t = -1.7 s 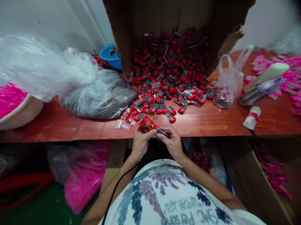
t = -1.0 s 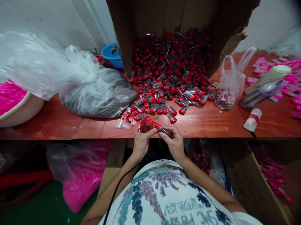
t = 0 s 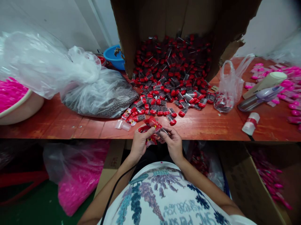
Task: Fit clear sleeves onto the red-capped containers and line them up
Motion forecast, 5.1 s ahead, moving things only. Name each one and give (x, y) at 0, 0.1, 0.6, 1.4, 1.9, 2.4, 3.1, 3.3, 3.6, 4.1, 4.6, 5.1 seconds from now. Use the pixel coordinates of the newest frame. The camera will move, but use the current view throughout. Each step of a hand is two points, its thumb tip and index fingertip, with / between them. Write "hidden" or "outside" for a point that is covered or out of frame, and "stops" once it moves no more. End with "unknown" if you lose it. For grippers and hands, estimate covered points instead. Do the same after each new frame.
bunch of red printed clear sleeves: (148, 129) (148, 129) (149, 128) (146, 128) (147, 128) (155, 130) (156, 133) (153, 133) (150, 133) (147, 133) (145, 131) (144, 131)
red-capped container: (161, 129) (160, 129) (161, 128) (157, 127) (159, 127) (166, 130) (199, 123) stops
red-capped container: (171, 119) (171, 119) (171, 119) (171, 119) (171, 119) (171, 119) (171, 119) (171, 119) (171, 119) (165, 126) (159, 129) (158, 129)
left hand: (156, 129)/(155, 126) (158, 130)/(155, 126) (158, 129)/(157, 127) (155, 127)/(152, 124) (157, 129)/(156, 125) (165, 132)/(163, 129) (161, 131)/(158, 123) (158, 131)/(155, 127) (157, 130)/(155, 128) (148, 124)/(147, 125) (148, 123)/(147, 123) (150, 125)/(147, 125)
right hand: (161, 133)/(162, 129) (162, 133)/(163, 129) (160, 134)/(162, 124) (158, 137)/(159, 127) (161, 135)/(161, 124) (166, 136)/(167, 129) (165, 135)/(165, 132) (160, 133)/(158, 129) (162, 131)/(158, 128) (165, 128)/(161, 124) (158, 130)/(157, 123) (157, 132)/(158, 125)

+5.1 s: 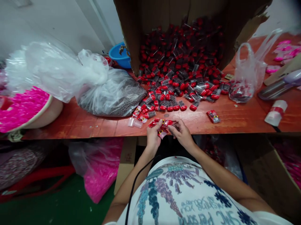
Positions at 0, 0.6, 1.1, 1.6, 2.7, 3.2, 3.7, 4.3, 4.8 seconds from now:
left hand: (163, 121)/(160, 121) (167, 124)/(163, 121) (169, 126)/(162, 116) (166, 124)/(160, 117) (167, 121)/(164, 120) (164, 120)/(163, 120) (164, 120)/(163, 122) (168, 123)/(165, 121) (167, 122)/(164, 122)

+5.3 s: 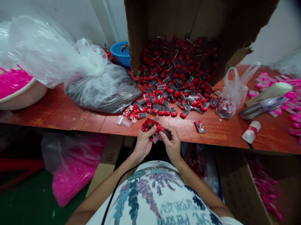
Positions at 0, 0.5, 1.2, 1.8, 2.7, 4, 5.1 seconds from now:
bunch of red printed clear sleeves: (148, 126) (148, 126) (149, 124) (149, 125) (155, 128) (152, 127) (148, 124)
red-capped container: (163, 131) (163, 131) (163, 133) (163, 131) (165, 128) (193, 125) (193, 125)
red-capped container: (173, 112) (173, 112) (173, 112) (173, 112) (173, 112) (173, 112) (160, 129)
left hand: (157, 127)/(155, 123) (159, 131)/(154, 119) (159, 129)/(154, 128) (160, 128)/(155, 124) (166, 130)/(163, 127) (158, 127)/(155, 124) (153, 122)/(150, 121)
right hand: (162, 133)/(163, 129) (161, 134)/(161, 128) (160, 135)/(161, 129) (161, 134)/(162, 126) (165, 134)/(167, 129) (164, 125)/(160, 124) (158, 135)/(160, 126)

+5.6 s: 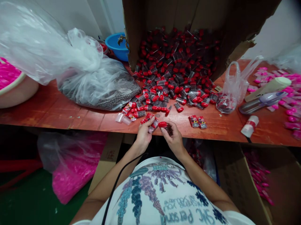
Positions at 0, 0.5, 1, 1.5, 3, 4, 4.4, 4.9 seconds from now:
left hand: (155, 118)/(153, 118) (156, 120)/(154, 119) (156, 119)/(154, 118) (155, 119)/(153, 118) (160, 126)/(155, 116) (161, 123)/(156, 120) (164, 124)/(160, 119) (164, 123)/(160, 120)

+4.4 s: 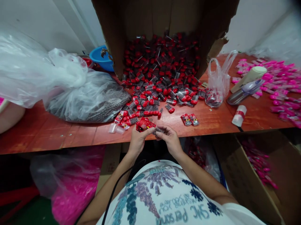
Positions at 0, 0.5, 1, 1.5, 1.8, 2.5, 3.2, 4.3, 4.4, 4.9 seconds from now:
bunch of red printed clear sleeves: (143, 126) (144, 126) (150, 128) (149, 129) (143, 130) (139, 133) (136, 129) (138, 126) (138, 127) (148, 129)
red-capped container: (159, 130) (160, 129) (162, 127) (181, 122) stops
red-capped container: (160, 113) (160, 113) (160, 113) (160, 113) (160, 113) (156, 117) (150, 129) (153, 128) (153, 128) (158, 130)
left hand: (153, 129)/(150, 125) (154, 128)/(150, 125) (158, 130)/(156, 127) (156, 130)/(155, 127) (149, 129)/(148, 127) (139, 126)/(137, 125) (142, 126)/(138, 124) (149, 130)/(145, 126) (150, 128)/(146, 127) (158, 130)/(157, 129)
right hand: (157, 133)/(158, 127) (157, 134)/(158, 125) (165, 132)/(164, 125) (158, 132)/(158, 127) (154, 129)/(149, 120) (160, 117)/(157, 116) (151, 133)/(150, 130) (154, 133)/(155, 127) (153, 135)/(153, 126) (161, 131)/(158, 128)

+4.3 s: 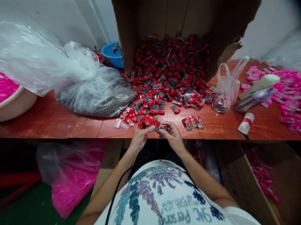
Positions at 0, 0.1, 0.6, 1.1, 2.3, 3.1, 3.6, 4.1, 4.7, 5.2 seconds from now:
bunch of red printed clear sleeves: (146, 123) (146, 124) (154, 127) (153, 126) (144, 127) (144, 123) (145, 123) (147, 123) (144, 132) (147, 142)
red-capped container: (160, 126) (159, 126) (164, 129) (180, 124) stops
red-capped container: (161, 110) (161, 110) (161, 110) (161, 110) (156, 125) (157, 129) (158, 129) (160, 129) (160, 140) (160, 146)
left hand: (156, 127)/(152, 123) (157, 126)/(153, 124) (165, 129)/(163, 128) (160, 128)/(158, 125) (145, 122)/(143, 122) (152, 125)/(147, 122) (153, 124)/(148, 121) (157, 127)/(152, 122) (156, 138)/(151, 132) (161, 150)/(157, 142)
right hand: (161, 131)/(162, 125) (159, 133)/(160, 125) (167, 130)/(164, 127) (164, 129)/(163, 121) (160, 125)/(155, 121) (157, 131)/(155, 128) (158, 132)/(155, 130) (160, 129)/(159, 126) (161, 142)/(158, 133) (161, 149)/(161, 135)

